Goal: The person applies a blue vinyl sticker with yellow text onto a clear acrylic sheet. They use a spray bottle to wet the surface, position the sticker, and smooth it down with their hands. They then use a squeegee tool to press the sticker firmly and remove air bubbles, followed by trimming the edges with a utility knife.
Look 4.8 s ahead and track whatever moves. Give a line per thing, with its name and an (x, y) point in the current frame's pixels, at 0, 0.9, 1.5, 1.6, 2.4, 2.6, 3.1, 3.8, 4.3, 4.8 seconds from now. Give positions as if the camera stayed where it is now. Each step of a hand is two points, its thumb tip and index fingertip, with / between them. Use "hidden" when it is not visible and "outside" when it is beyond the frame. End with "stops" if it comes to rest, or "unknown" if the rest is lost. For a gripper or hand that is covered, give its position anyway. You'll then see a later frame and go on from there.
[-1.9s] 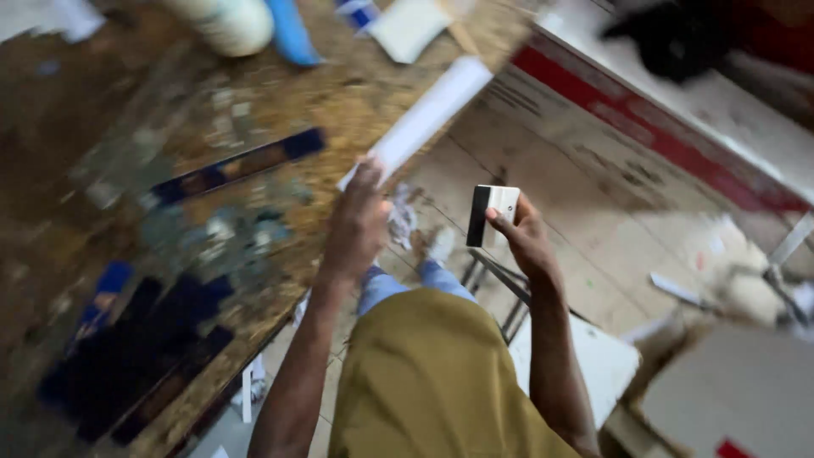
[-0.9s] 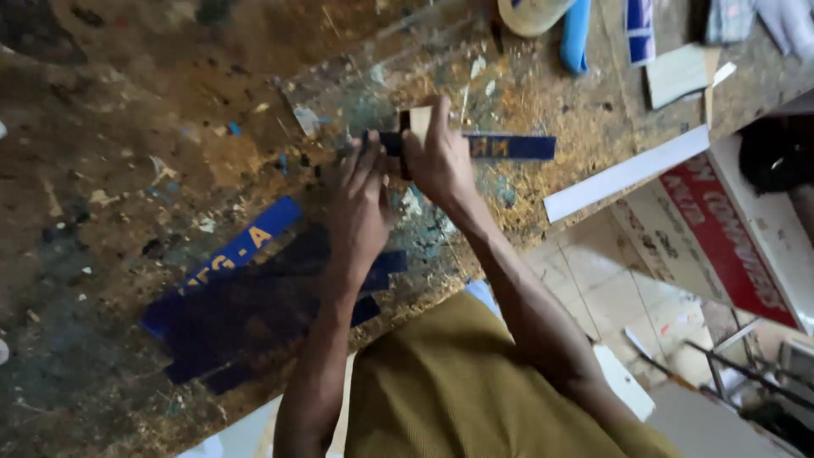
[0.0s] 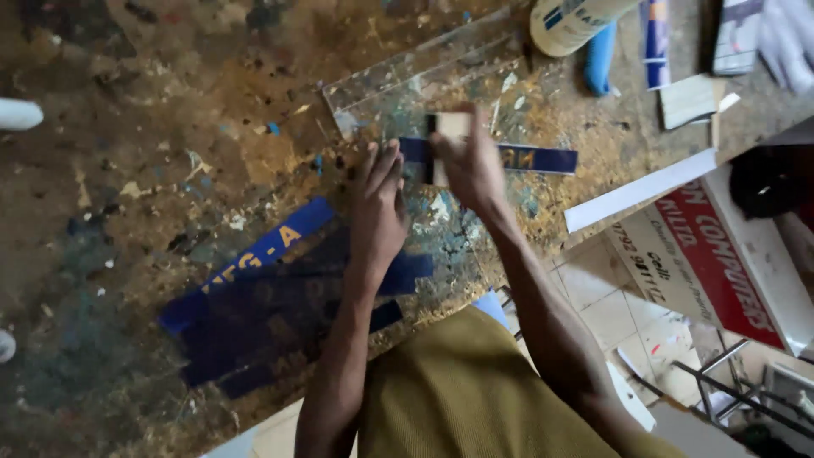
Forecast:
white squeegee with black felt edge: (449, 145) (453, 169) (554, 190) (547, 177) (442, 158) (440, 151) (648, 191) (628, 189) (442, 148) (436, 153)
acrylic strip with blue NRW - D sticker: (490, 156) (504, 181) (483, 164) (478, 160) (498, 173) (497, 165) (496, 159) (494, 162) stops
white backing paper strip: (641, 190) (641, 190) (641, 190) (641, 190) (641, 190) (641, 190) (646, 228) (531, 271) stops
left hand: (399, 186)/(402, 160) (428, 202)/(433, 201) (389, 195)/(389, 157) (388, 200)/(387, 158) (406, 199)/(413, 150) (442, 194)/(427, 154) (445, 197)/(436, 158) (445, 191)/(433, 153) (409, 182)/(408, 145) (423, 195)/(424, 154)
right hand: (432, 140)/(450, 114) (438, 157)/(451, 129) (533, 185)/(558, 160) (531, 171)/(558, 146) (428, 147)/(449, 122) (435, 144)/(456, 124) (642, 183)/(667, 168) (615, 175)/(637, 160) (431, 145)/(454, 123) (435, 149)/(454, 130)

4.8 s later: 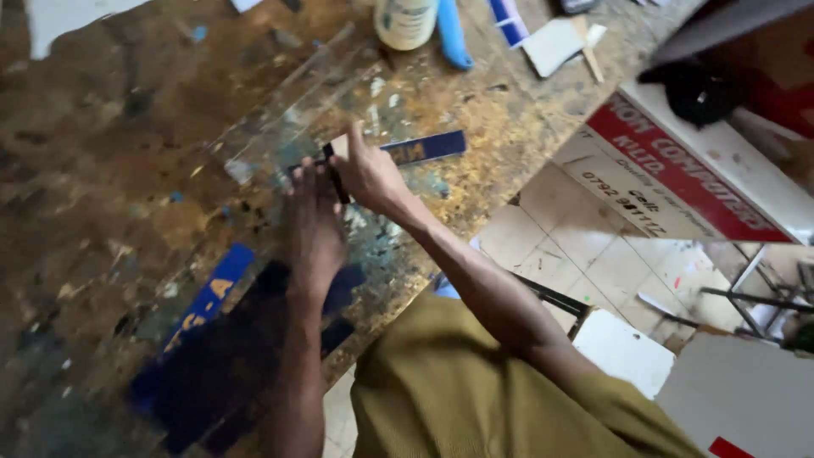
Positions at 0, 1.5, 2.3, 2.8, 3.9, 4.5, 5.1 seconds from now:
white squeegee with black felt edge: (340, 163) (531, 115) stops
acrylic strip with blue NRW - D sticker: (388, 155) (395, 169) (388, 164) (384, 161) (373, 157) (553, 141) (622, 136)
blue utility knife: (453, 33) (500, 61) (515, 189) (521, 187) (517, 187) (590, 165) (664, 126)
left hand: (340, 205)/(323, 167) (407, 200)/(401, 183) (456, 169)/(457, 145) (453, 175)/(459, 153) (444, 145)/(454, 136) (586, 35)/(576, 24) (629, 136)/(622, 133)
right hand: (336, 160)/(348, 137) (497, 70)/(489, 45) (530, 191)/(528, 207) (529, 192)/(526, 207) (524, 189)/(516, 203) (572, 172)/(569, 155) (613, 161)/(630, 149)

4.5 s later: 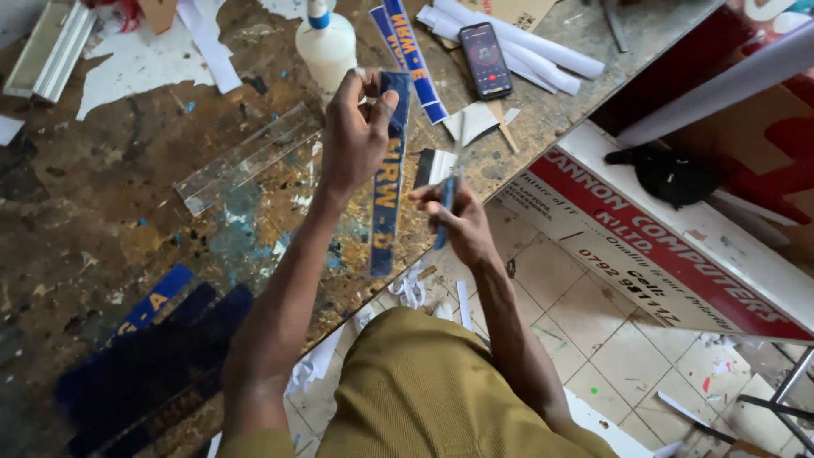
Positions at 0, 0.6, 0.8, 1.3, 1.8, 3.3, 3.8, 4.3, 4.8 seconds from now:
acrylic strip with blue NRW - D sticker: (388, 174) (480, 180) (477, 186) (449, 218) (502, 256) (529, 258) (529, 247) (523, 242) (522, 242)
blue utility knife: (446, 201) (522, 174) (523, 186) (507, 234) (561, 237) (583, 226) (562, 215) stops
left hand: (391, 94)/(388, 87) (487, 179)/(481, 177) (480, 182)/(474, 180) (466, 185)/(462, 196) (524, 228)/(517, 236) (550, 223)/(544, 234) (554, 211)/(548, 221) (543, 208)/(541, 217) (547, 207)/(547, 215)
right hand: (427, 206)/(435, 194) (481, 202)/(499, 193) (484, 210)/(502, 202) (500, 238)/(506, 224) (550, 254)/(551, 237) (585, 238)/(571, 242) (578, 218)/(547, 240) (572, 217)/(546, 241) (570, 218)/(544, 242)

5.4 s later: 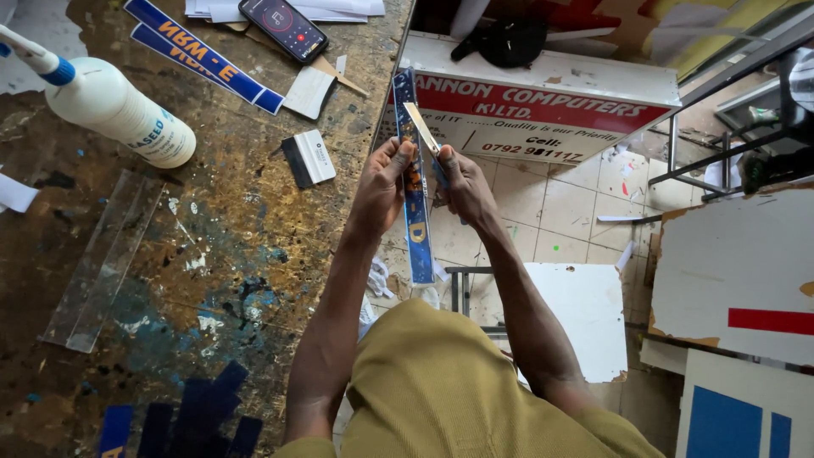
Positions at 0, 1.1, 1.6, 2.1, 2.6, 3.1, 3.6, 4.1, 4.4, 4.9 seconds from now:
acrylic strip with blue NRW - D sticker: (413, 178) (411, 163) (403, 151) (413, 156) (424, 147) (488, 118) (501, 96) (497, 80) (487, 87) (459, 107)
blue utility knife: (432, 149) (434, 182) (439, 211) (456, 206) (471, 196) (482, 198) (483, 153) (478, 161) (472, 166) (472, 151)
left hand: (409, 141)/(414, 150) (404, 130)/(408, 139) (394, 116)/(397, 128) (404, 123)/(408, 135) (438, 171)/(436, 181) (461, 181)/(455, 185) (463, 174)/(466, 174) (468, 164)/(472, 165) (472, 159)/(471, 163) (458, 147)/(461, 160)
right hand: (444, 145)/(437, 180) (445, 174)/(437, 211) (448, 202)/(441, 238) (457, 200)/(441, 211) (438, 210)/(449, 186) (485, 186)/(478, 187) (481, 160)/(462, 148) (480, 156)/(447, 170) (480, 155)/(453, 175) (480, 137)/(458, 169)

